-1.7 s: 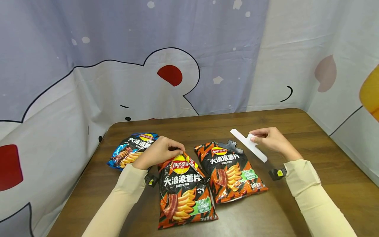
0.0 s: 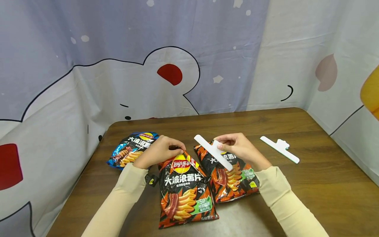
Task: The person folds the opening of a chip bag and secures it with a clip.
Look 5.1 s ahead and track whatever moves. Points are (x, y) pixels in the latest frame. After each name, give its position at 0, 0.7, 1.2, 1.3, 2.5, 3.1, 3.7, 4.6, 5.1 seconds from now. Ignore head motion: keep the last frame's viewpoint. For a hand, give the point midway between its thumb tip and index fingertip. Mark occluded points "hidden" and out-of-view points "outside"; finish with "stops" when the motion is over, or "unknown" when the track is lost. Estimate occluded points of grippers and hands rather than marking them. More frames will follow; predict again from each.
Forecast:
white bag clip: (214, 151) (208, 158) (207, 160) (207, 160) (205, 162) (205, 162) (204, 163) stops
right hand: (216, 143) (210, 149) (209, 152) (208, 152) (207, 153) stops

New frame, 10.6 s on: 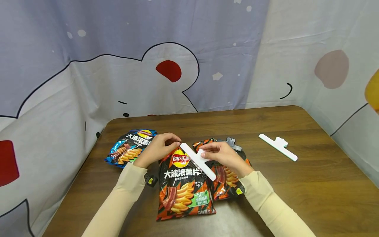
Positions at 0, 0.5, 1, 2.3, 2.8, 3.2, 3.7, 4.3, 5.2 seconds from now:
white bag clip: (198, 161) (200, 158) (201, 154) (201, 146) (199, 147) stops
orange and black Lay's chip bag: (184, 183) (186, 180) (186, 175) (187, 164) (184, 165) stops
left hand: (181, 143) (179, 141) (175, 140) (174, 139) (172, 139) (171, 140) (170, 140) (170, 140) (159, 133)
right hand: (200, 150) (201, 149) (202, 145) (203, 139) (201, 139) stops

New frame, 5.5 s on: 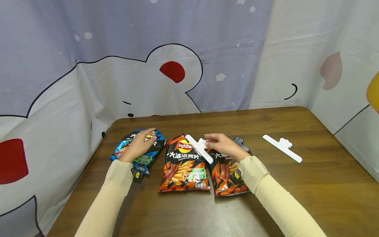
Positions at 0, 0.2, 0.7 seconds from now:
left hand: (156, 132) (152, 132) (144, 130)
right hand: (204, 139) (204, 137) (193, 129)

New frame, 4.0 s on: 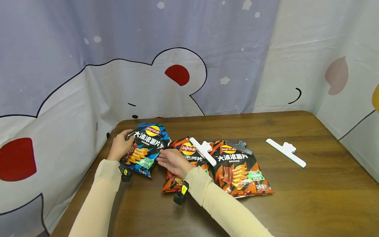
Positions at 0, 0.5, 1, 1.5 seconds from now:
blue and black Lay's chip bag: (145, 147) (146, 144) (152, 131) (162, 124)
left hand: (134, 132) (134, 127) (137, 118) (145, 112)
right hand: (160, 151) (166, 146) (171, 136) (180, 133)

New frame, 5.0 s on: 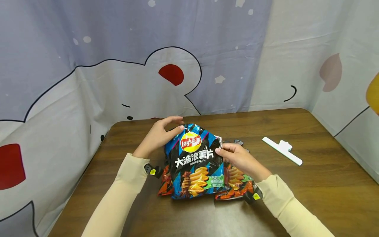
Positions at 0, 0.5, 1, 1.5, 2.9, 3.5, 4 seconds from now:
blue and black Lay's chip bag: (195, 161) (194, 167) (194, 170) stops
left hand: (183, 123) (187, 130) (187, 133) (185, 134) (184, 137) stops

